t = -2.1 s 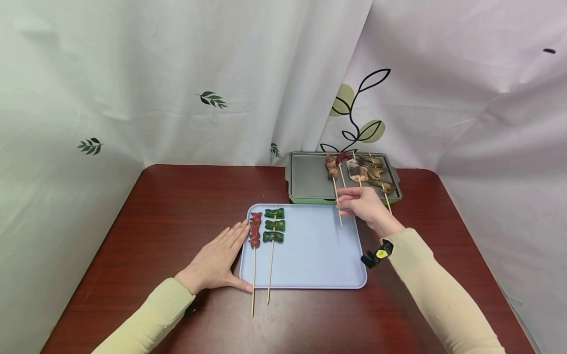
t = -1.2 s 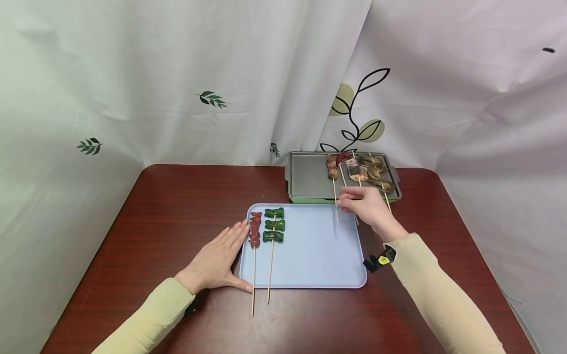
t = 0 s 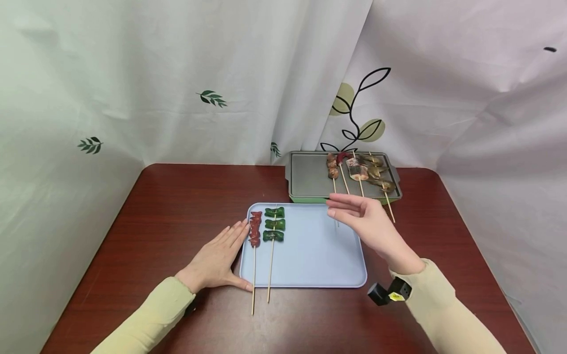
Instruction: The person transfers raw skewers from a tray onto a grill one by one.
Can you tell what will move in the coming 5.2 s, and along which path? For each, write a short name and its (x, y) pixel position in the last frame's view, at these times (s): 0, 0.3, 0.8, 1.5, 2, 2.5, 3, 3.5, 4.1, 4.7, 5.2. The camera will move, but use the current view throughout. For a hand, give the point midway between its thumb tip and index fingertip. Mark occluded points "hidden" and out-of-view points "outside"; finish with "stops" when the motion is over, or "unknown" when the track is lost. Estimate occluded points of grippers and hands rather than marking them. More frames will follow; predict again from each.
green pepper skewer: (274, 235) (274, 235) (274, 235) (274, 235) (274, 235) (274, 235) (275, 234) (277, 234) (277, 230) (286, 219) (294, 205)
right hand: (326, 205) (316, 216) (298, 237) (280, 261) (270, 266) (267, 270) (270, 270) (273, 272) (278, 270) (288, 258) (297, 246)

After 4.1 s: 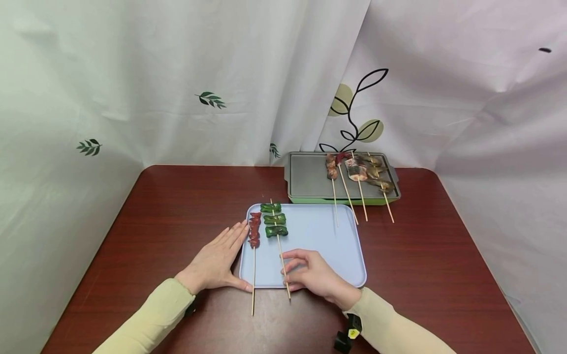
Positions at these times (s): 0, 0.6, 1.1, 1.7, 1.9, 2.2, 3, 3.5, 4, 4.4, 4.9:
green pepper skewer: (276, 231) (285, 219) (293, 206) (315, 181) (318, 174) stops
right hand: (277, 271) (288, 259) (297, 246) (315, 216) (318, 207) (318, 201) (318, 200) (319, 206) (318, 206) (304, 222) (290, 235)

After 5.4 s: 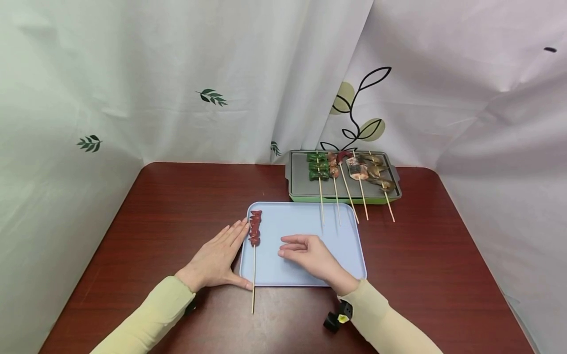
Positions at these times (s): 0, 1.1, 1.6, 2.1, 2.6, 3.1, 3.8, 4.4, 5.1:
red meat skewer: (255, 240) (255, 240) (255, 240) (256, 239) (257, 237) (259, 236) (270, 217) (300, 175) (305, 163)
right hand: (275, 248) (252, 262) (249, 267) (251, 268) (252, 266) (255, 265) (269, 247) (297, 204) (302, 187)

